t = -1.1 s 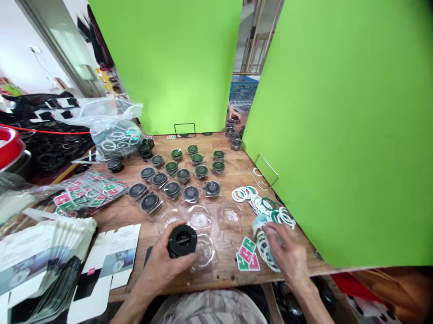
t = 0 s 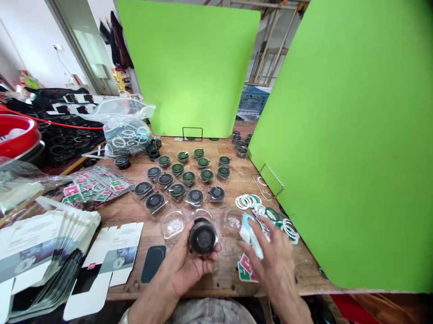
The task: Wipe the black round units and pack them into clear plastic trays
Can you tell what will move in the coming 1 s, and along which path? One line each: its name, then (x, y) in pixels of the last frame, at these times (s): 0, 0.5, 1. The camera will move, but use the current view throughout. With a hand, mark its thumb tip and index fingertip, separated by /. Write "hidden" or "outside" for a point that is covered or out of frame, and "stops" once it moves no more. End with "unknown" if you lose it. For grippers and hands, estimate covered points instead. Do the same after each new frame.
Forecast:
black round unit: (203, 237) (260, 226) (222, 221)
left hand: (196, 223)/(215, 237) (176, 247)/(175, 242) (195, 263)/(192, 241)
right hand: (240, 243)/(246, 223) (250, 227)/(263, 209) (220, 233)/(219, 215)

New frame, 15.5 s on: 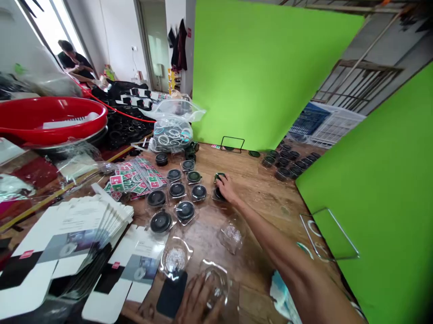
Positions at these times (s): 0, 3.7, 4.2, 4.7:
blue and white cloth: (284, 297) hidden hidden (243, 311)
pile of white rings and stickers: hidden (336, 302) outside (352, 313)
right hand: (216, 179)/(217, 174) (298, 280)/(310, 261) outside/(325, 303) outside/(347, 312)

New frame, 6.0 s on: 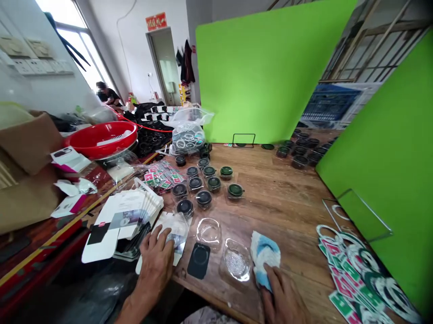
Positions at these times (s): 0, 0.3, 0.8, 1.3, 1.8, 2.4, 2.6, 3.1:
blue and white cloth: (265, 257) (265, 258) (266, 258) (274, 265) stops
clear plastic tray: (237, 263) (237, 263) (237, 263) (242, 263) (229, 263) (224, 252) (223, 248) (218, 243)
left hand: (170, 247)/(175, 247) (181, 256)/(184, 245) (213, 199)/(204, 194) (208, 231)/(211, 232) (212, 223)/(214, 225) (221, 263)/(225, 250) (221, 255)/(224, 240) (218, 250)/(224, 236)
right hand: (266, 286)/(266, 267) (266, 285)/(265, 265) (268, 283)/(264, 263) (247, 283)/(242, 273) (227, 280)/(227, 272) (366, 316)/(371, 305) (361, 318)/(361, 307) (354, 311)/(359, 301)

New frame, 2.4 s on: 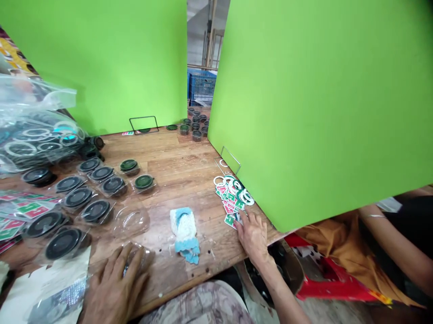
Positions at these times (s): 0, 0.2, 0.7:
clear plastic tray: (134, 259) (133, 256) (123, 257)
left hand: (139, 270)/(141, 253) (138, 262)/(138, 244) (134, 259)/(136, 240)

